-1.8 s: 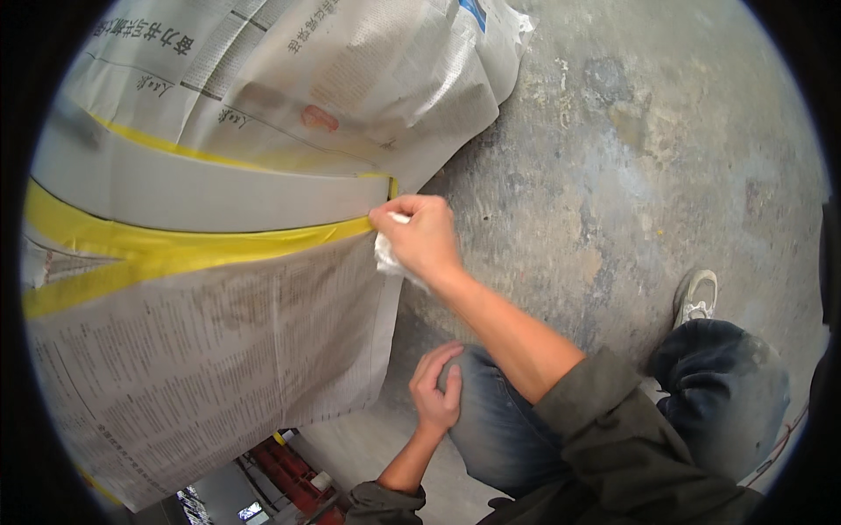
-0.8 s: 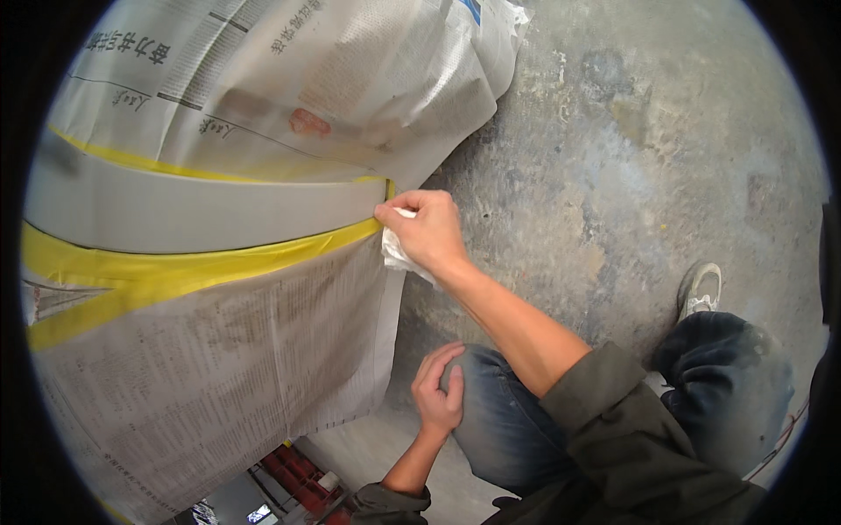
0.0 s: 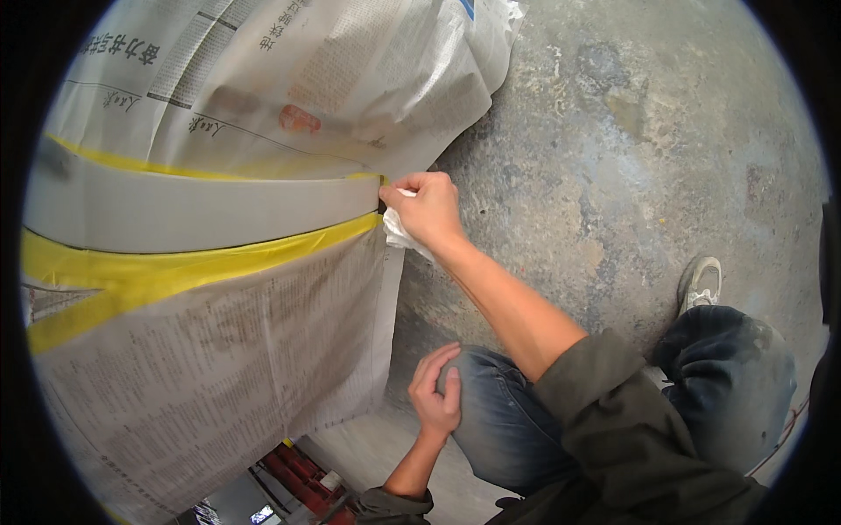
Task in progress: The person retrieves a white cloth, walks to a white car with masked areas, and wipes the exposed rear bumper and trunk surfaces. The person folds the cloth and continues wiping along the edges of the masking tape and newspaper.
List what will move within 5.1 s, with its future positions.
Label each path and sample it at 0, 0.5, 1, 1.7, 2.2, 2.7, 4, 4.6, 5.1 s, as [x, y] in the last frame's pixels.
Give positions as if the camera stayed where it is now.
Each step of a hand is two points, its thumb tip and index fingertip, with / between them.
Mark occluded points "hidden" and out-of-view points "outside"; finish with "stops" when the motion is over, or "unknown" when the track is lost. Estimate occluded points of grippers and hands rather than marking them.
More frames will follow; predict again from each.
white cloth: [398, 226] [399, 219] [382, 227] [397, 205] [397, 210] [386, 199] [361, 247] [384, 243] [388, 249]
right hand: [382, 195]/[389, 194] [382, 181]/[387, 180] [363, 191]/[369, 188] [365, 177]/[372, 176] [365, 179]/[375, 180] [393, 185]/[394, 158] [335, 210]/[340, 198] [353, 197]/[361, 191] [344, 203]/[350, 199]

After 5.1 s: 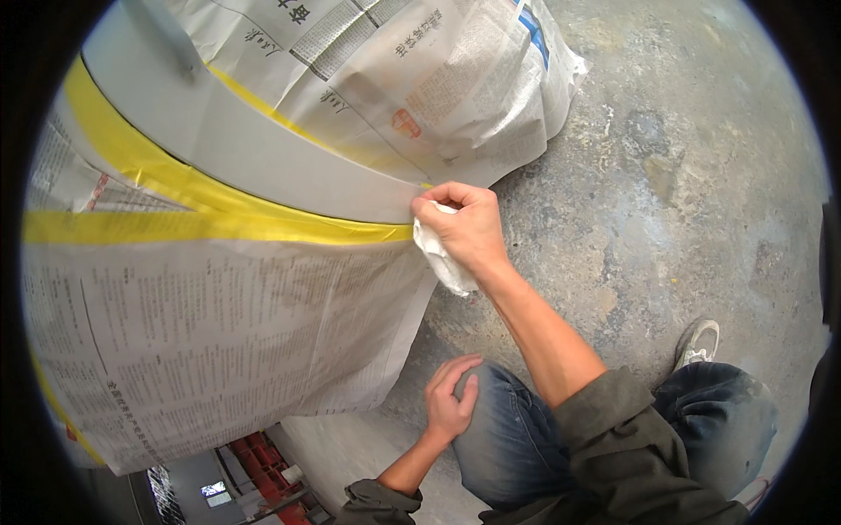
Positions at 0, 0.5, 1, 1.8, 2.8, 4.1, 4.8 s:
white cloth: [440, 255] [427, 260] [397, 252] [403, 247] [394, 243] [336, 246] [323, 250]
right hand: [411, 204]/[415, 203] [405, 205]/[409, 207] [378, 221]/[386, 218] [379, 213]/[385, 209] [365, 185]/[373, 187] [294, 182]/[312, 180] [281, 179]/[297, 180]

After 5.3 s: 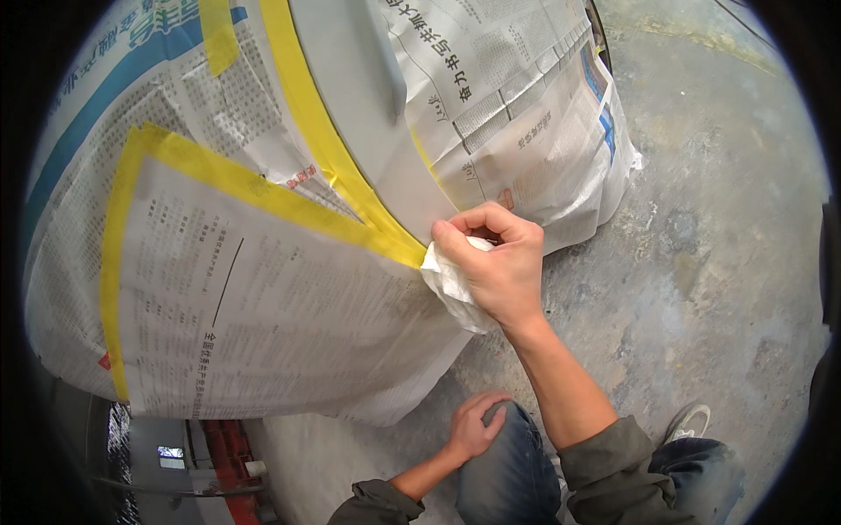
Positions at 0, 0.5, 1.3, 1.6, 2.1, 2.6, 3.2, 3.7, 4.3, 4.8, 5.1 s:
white cloth: [453, 285] [474, 276] [462, 276] [456, 273] [439, 255] [439, 264] [490, 280] [478, 262] [383, 147] outside outside
left hand: [503, 410]/[507, 396] [434, 337]/[391, 253] [439, 421]/[427, 360] [488, 455]/[486, 422] [510, 433]/[516, 412] [504, 441]/[511, 422] [502, 439]/[513, 422] [510, 435]/[512, 412] [523, 431]/[528, 413] [517, 410]/[512, 394] [490, 442]/[478, 424]
right hand: [433, 224]/[441, 226] [448, 212]/[458, 220] [438, 202]/[443, 214] [442, 204]/[447, 216] [448, 224]/[456, 210] [439, 247]/[443, 214] [492, 277]/[498, 258] [472, 276]/[481, 243] [391, 177]/[375, 122] outside unknown

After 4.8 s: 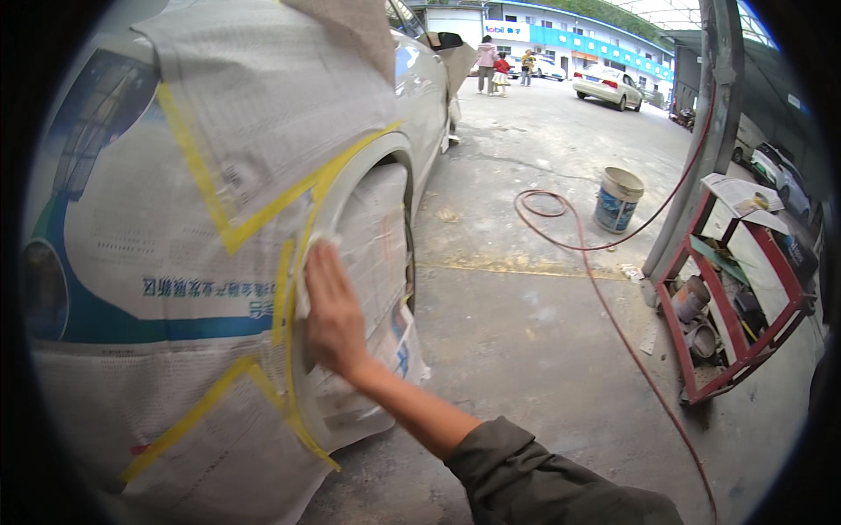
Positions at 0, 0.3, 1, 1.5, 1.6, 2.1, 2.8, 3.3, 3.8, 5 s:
white cloth: [307, 269] [328, 192] [367, 156] [339, 258] [348, 285] [329, 336] [384, 446] [391, 480] [375, 438] [333, 286]
left hand: outside outside outside outside outside/[364, 524] outside/[383, 522] outside [359, 476]/[356, 481] [394, 485]/[377, 470] [355, 516]/[348, 510]
right hand: [316, 294]/[318, 244] [334, 202]/[346, 168] [368, 161]/[372, 156] [334, 269]/[337, 243] [348, 271]/[353, 246] [334, 351]/[328, 330] [383, 436]/[364, 431] [394, 452]/[370, 466] [393, 427]/[377, 439] [323, 245]/[317, 248]

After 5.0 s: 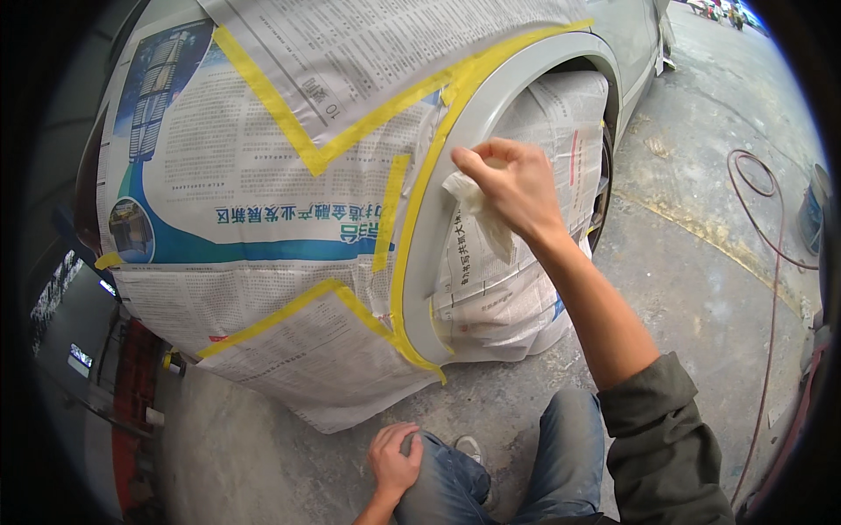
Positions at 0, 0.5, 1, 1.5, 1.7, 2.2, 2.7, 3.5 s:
white cloth: [476, 210] [450, 225] [453, 219] [448, 222] [481, 234] [455, 227] [432, 327] [496, 397]
left hand: [418, 438]/[416, 430] [417, 437]/[415, 429] [418, 436]/[416, 429] [419, 435]/[417, 427] [416, 436]/[413, 428] [409, 441]/[408, 434] [403, 448]/[403, 440] [462, 432]/[456, 429]
right hand: [469, 159]/[464, 162] [442, 162]/[440, 174] [445, 155]/[443, 166] [440, 175]/[437, 184] [481, 193]/[478, 193] [436, 261]/[418, 239] [430, 357]/[421, 336] [490, 361]/[489, 369]

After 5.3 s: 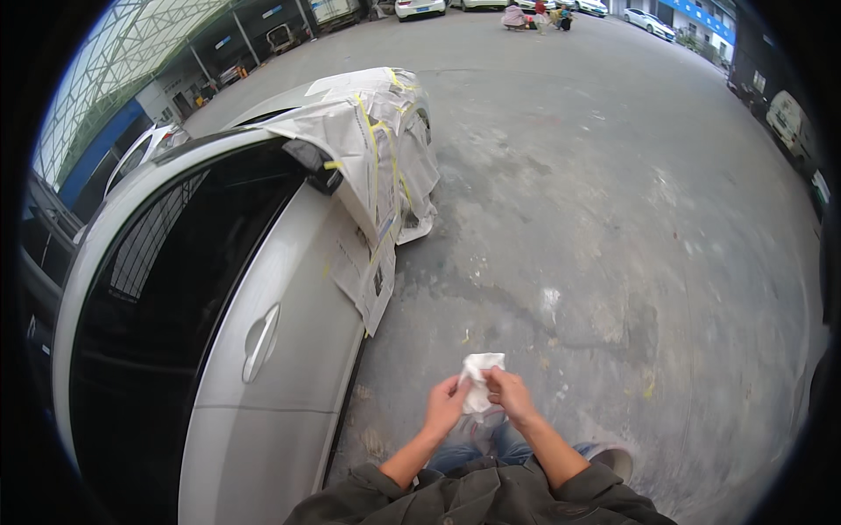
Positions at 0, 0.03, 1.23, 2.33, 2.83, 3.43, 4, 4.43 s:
white cloth: [481, 379] [474, 362] [441, 149] [387, 226] [389, 220] [391, 195] [390, 166] [410, 112]
left hand: [471, 381]/[473, 377] [466, 363]/[469, 362] [469, 174]/[471, 178] [501, 179]/[492, 181] [501, 177]/[491, 179] [497, 177]/[486, 178] [493, 186]/[482, 189] [482, 188]/[475, 191]
right hand: [489, 368]/[473, 366] [485, 351]/[472, 347] [442, 144]/[441, 149] [394, 217]/[388, 227] [394, 214]/[389, 222] [395, 188]/[391, 197] [395, 165]/[390, 166] [408, 121]/[405, 112]

